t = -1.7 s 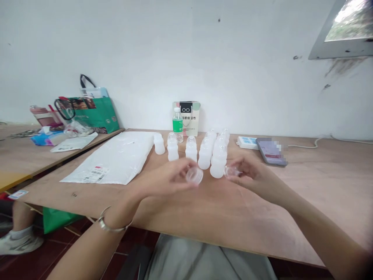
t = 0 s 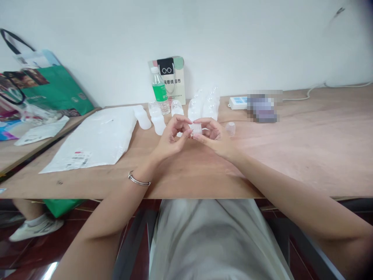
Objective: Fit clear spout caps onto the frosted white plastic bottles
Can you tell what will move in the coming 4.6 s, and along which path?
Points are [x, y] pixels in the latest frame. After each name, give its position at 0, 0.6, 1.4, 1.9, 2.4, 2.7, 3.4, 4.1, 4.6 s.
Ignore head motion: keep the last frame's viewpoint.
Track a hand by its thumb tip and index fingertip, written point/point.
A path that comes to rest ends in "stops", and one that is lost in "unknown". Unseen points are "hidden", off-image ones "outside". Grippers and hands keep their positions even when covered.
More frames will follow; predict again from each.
translucent screw collar ring: [196, 130] [198, 129] [201, 135] [199, 135] [198, 136] [197, 136] [194, 140] [206, 127] [197, 132]
clear silicone nipple spout: [194, 131] [193, 130] [199, 133] [197, 132] [195, 131] [195, 131] [194, 132] [209, 119] [200, 127]
frosted white plastic bottle: [143, 118] [143, 118] [143, 118] [143, 118] [143, 118] [143, 118] [140, 117] [177, 152] [185, 155]
left hand: [194, 132]/[191, 126] [189, 132]/[182, 130] [196, 141]/[198, 127] [197, 137]/[202, 126] [191, 128]/[194, 132] [194, 132]/[199, 126] [148, 118]/[135, 113] [180, 167]/[187, 153] [185, 158]/[196, 160]
right hand: [195, 137]/[194, 124] [200, 133]/[198, 121] [207, 129]/[193, 127] [206, 127]/[193, 131] [204, 128]/[192, 131] [204, 130]/[197, 127] [198, 144]/[187, 133] [211, 131]/[202, 117] [199, 139]/[193, 129]

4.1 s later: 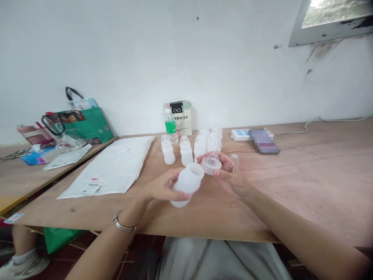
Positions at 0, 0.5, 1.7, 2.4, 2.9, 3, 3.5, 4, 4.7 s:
translucent screw collar ring: [211, 165] [203, 167] [176, 148] [203, 173] [207, 173] [207, 172] [189, 161] [196, 161] [210, 169]
clear silicone nipple spout: [213, 159] [206, 163] [174, 141] [207, 170] [211, 169] [210, 168] [190, 154] [198, 154] [215, 165]
frosted white plastic bottle: [186, 185] [194, 188] [180, 165] [192, 190] [196, 188] [198, 185] [189, 175] [192, 176] [201, 182]
clear dome cap: [234, 160] [234, 160] [234, 160] [234, 160] [234, 160] [234, 160] [234, 160] [230, 155] [213, 166]
left hand: [190, 200]/[195, 186] [194, 192]/[203, 192] [179, 167]/[189, 165] [193, 193]/[202, 193] [202, 196]/[204, 190] [205, 196]/[206, 181] [197, 183]/[194, 171] [200, 181]/[197, 168] [207, 195]/[205, 179]
right hand: [215, 170]/[208, 156] [206, 174]/[200, 165] [207, 169]/[201, 157] [204, 178]/[194, 161] [200, 180]/[195, 171] [200, 179]/[196, 171] [243, 144]/[240, 135] [228, 153]/[230, 149] [210, 171]/[208, 157]

